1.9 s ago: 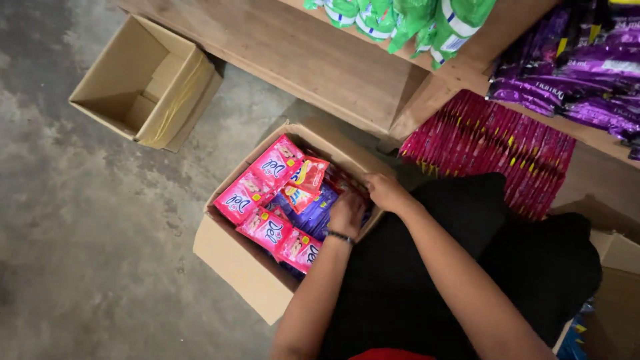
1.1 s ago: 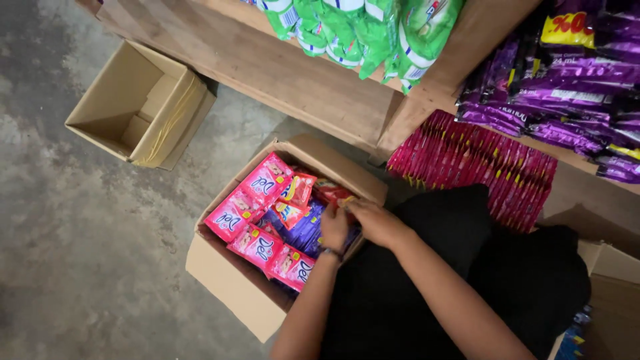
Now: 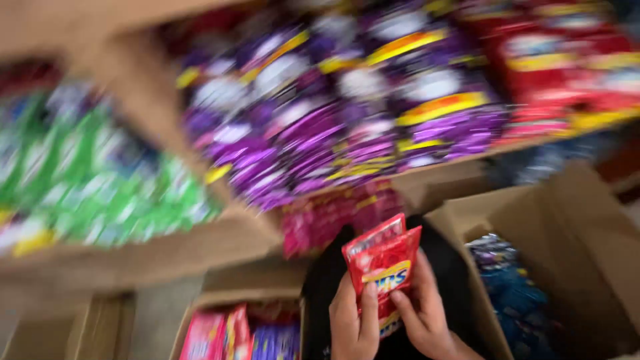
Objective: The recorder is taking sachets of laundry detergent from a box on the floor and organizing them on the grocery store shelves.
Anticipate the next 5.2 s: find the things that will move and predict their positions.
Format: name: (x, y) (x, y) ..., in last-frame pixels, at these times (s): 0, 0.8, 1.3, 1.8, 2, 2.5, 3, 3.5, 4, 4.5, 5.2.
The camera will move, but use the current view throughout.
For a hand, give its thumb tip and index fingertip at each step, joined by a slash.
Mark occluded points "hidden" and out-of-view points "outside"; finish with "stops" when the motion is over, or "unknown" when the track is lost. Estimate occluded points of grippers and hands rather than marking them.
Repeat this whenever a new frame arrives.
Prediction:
red Surf sachet strip: (383, 275) outside (614, 55) hidden hidden hidden hidden hidden hidden (635, 48) (635, 48)
red Surf sachet strip: hidden hidden hidden hidden hidden hidden (248, 304) (270, 306) (280, 291) (625, 241) (553, 26)
left hand: (374, 282)/(367, 255) outside (627, 71)/(612, 38) (401, 271)/(402, 256) (300, 312)/(301, 300) (275, 302)/(270, 297) (272, 313)/(270, 297) (245, 314)/(222, 308) (260, 301)/(238, 284) (563, 262)/(544, 203) (562, 47)/(551, 23)
right hand: (398, 293)/(415, 255) outside (625, 24)/(629, 7) (409, 232)/(402, 227) (301, 276)/(295, 271) (287, 300)/(275, 297) (277, 322)/(262, 299) (274, 304)/(263, 299) (340, 292)/(326, 262) (561, 263)/(602, 238) (566, 30)/(565, 8)

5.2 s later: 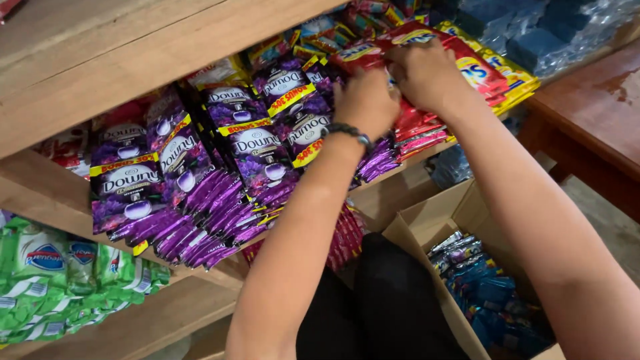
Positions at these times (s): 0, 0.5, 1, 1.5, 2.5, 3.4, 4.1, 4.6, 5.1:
red Surf sachet strip: (380, 72) hidden hidden hidden hidden (418, 93) stops
red Surf sachet strip: hidden hidden hidden hidden outside (304, 359) (367, 307) (366, 300) (338, 310)
left hand: (393, 86)/(381, 69) (351, 328)/(348, 315) outside outside outside outside/(277, 342) (337, 317)/(351, 296) (326, 305)/(333, 290) (325, 314)/(302, 283)
right hand: (393, 72)/(388, 55) (352, 269)/(349, 261) outside outside outside (308, 354)/(305, 287) (368, 245)/(367, 247) (379, 260)/(377, 259) (392, 353)/(384, 278)

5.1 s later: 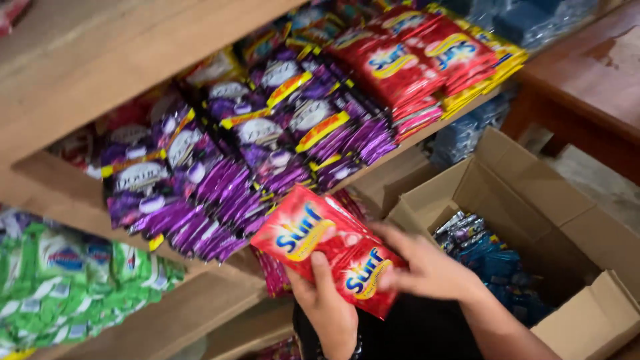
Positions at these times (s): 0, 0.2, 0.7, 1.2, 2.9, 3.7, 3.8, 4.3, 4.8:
red Surf sachet strip: (330, 250) (380, 228) (423, 144) (461, 28) hidden hidden hidden hidden hidden
left hand: (318, 253)/(299, 233) (372, 223)/(342, 196) (400, 125)/(376, 100) outside (370, 275)/(360, 259) outside outside/(274, 353) (282, 345)/(279, 341) (299, 336)/(288, 331)
right hand: (376, 277)/(367, 221) (424, 255)/(413, 222) (489, 218)/(496, 170) (495, 27)/outside (387, 240)/(373, 233) outside outside outside/(253, 359) (268, 359)/(256, 357)

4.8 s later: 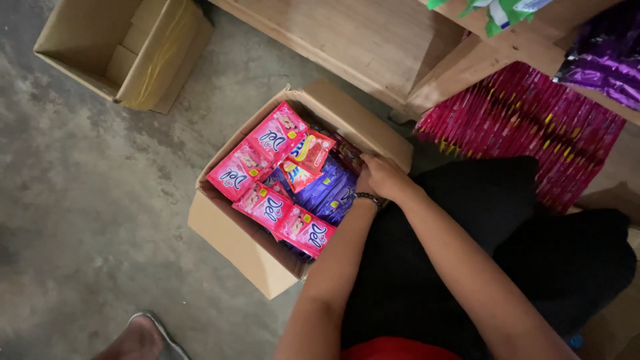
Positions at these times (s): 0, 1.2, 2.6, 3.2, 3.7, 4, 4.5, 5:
pink Surf sachet strip: hidden hidden (373, 207) (525, 219) (590, 287) outside (631, 279) outside
left hand: (381, 170)/(377, 156) (378, 173)/(373, 165) (339, 175)/(369, 174) (554, 292)/(537, 239) (556, 273)/(603, 240) outside (612, 280)/(605, 232) outside
right hand: (372, 170)/(362, 155) (377, 169)/(364, 157) (417, 261)/(412, 241) (543, 235)/(535, 204) (613, 276)/(611, 231) outside outside outside

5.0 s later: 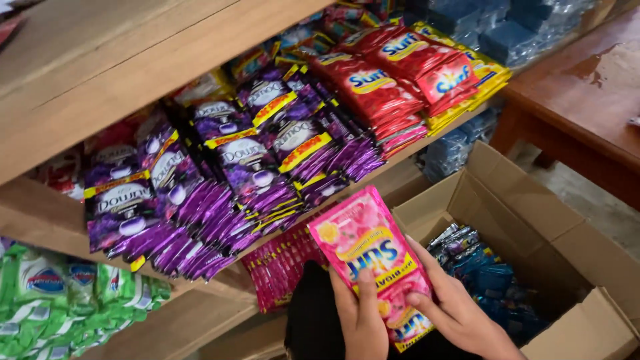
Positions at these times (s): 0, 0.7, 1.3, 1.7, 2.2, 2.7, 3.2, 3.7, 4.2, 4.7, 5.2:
red Surf sachet strip: (420, 62) (420, 62) (420, 62) (420, 62) (421, 54) (432, 50) hidden hidden hidden hidden hidden
pink Surf sachet strip: (375, 268) (435, 195) (370, 86) (376, 90) (365, 67) (375, 68) hidden hidden hidden hidden hidden
left hand: (363, 272)/(349, 247) (415, 174)/(393, 144) (347, 50)/(339, 49) (369, 69)/(350, 48) (432, 84)/(413, 52) (273, 308)/(257, 287) outside outside outside outside (275, 357)/(274, 351)
right hand: (408, 295)/(410, 241) (480, 231)/(487, 188) (389, 76)/(391, 58) (420, 51)/(419, 41) (438, 56)/(451, 32) (324, 270)/(312, 265) outside outside outside outside (264, 347)/(255, 351)

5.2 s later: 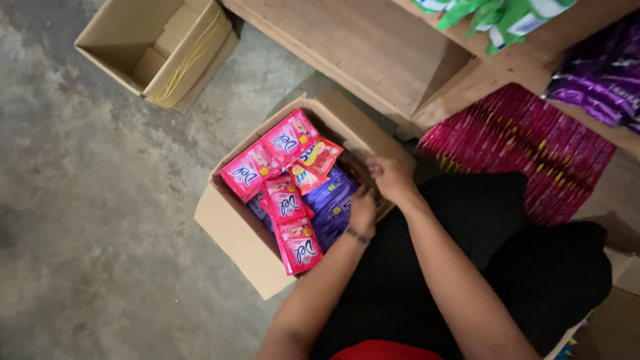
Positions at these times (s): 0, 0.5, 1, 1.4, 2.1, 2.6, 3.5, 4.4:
red Surf sachet strip: hidden hidden hidden (368, 170) (393, 176) (484, 175) (414, 150) (431, 189)
left hand: (370, 185)/(371, 179) (390, 164)/(390, 165) (388, 164)/(390, 163) (359, 160)/(365, 166) (353, 190)/(348, 178) (380, 175)/(379, 143) (436, 68)/(444, 10) (411, 180)/(406, 153)
right hand: (377, 172)/(368, 164) (372, 162)/(378, 163) (373, 164)/(375, 170) (384, 176)/(380, 160) (431, 173)/(430, 164) (621, 182)/outside (419, 214)/(408, 188) (469, 240)/(466, 227)

